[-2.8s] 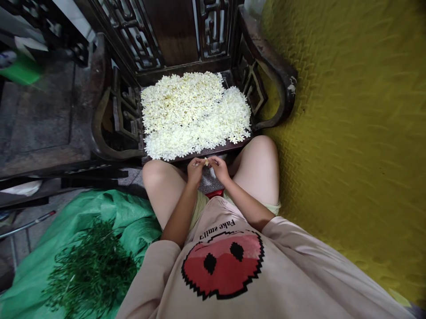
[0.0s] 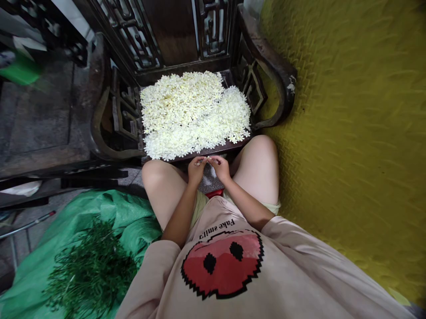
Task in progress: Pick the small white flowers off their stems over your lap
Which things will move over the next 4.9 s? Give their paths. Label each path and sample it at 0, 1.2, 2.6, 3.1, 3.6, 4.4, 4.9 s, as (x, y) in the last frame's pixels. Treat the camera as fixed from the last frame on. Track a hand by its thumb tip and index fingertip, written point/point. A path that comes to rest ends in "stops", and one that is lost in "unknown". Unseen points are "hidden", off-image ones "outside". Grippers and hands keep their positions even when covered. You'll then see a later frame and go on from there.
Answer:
left hand: (207, 159)/(206, 159) (203, 160)/(203, 162) (208, 162)/(206, 163) (206, 160)/(203, 163) (205, 159)/(202, 164) (201, 158)/(197, 165) (206, 159)/(202, 164)

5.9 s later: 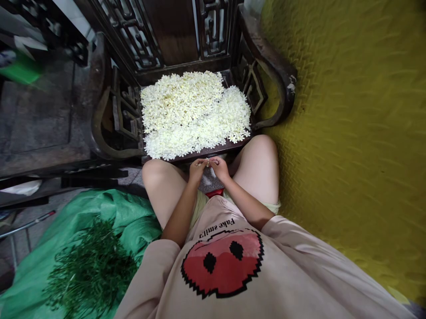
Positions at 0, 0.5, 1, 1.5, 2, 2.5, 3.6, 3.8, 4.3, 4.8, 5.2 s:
left hand: (208, 160)/(207, 162) (210, 162)/(210, 160) (208, 163)/(209, 159) (209, 163)/(210, 160) (208, 162)/(207, 161) (206, 162)/(206, 161) (167, 135)/(168, 137) (165, 137)/(169, 139) (164, 142)/(167, 141) (170, 139)/(171, 132) (164, 139)/(169, 135)

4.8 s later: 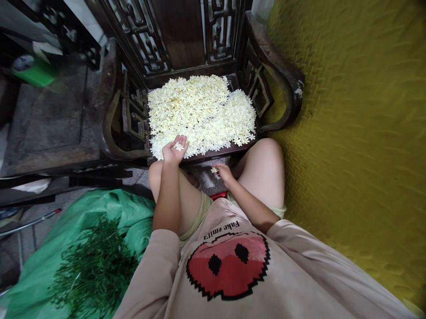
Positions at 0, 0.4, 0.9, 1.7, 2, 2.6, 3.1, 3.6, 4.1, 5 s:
sprig of small white flowers: (214, 170) (214, 170) (214, 171) (215, 159) (211, 161) stops
left hand: (176, 141)/(177, 134) (170, 141)/(175, 136) (166, 124)/(168, 122) (215, 161)/(214, 160) (210, 161)/(210, 161) (211, 160)/(210, 157) (214, 163)/(213, 162) stops
right hand: (216, 167)/(213, 167) (216, 167)/(213, 167) (216, 168)/(213, 167) (218, 159)/(217, 157) (214, 161)/(214, 158) stops

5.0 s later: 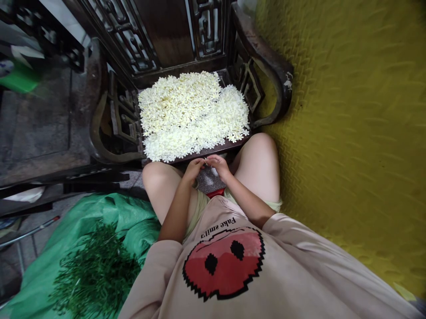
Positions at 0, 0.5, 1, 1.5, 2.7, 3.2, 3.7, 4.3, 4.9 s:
single small white flower: hidden (201, 160) (199, 157) (180, 144) hidden hidden hidden hidden hidden
left hand: (205, 160)/(206, 163) (195, 157)/(197, 159) (195, 155)/(196, 159) (178, 139)/(178, 140) (206, 161)/(208, 160) stops

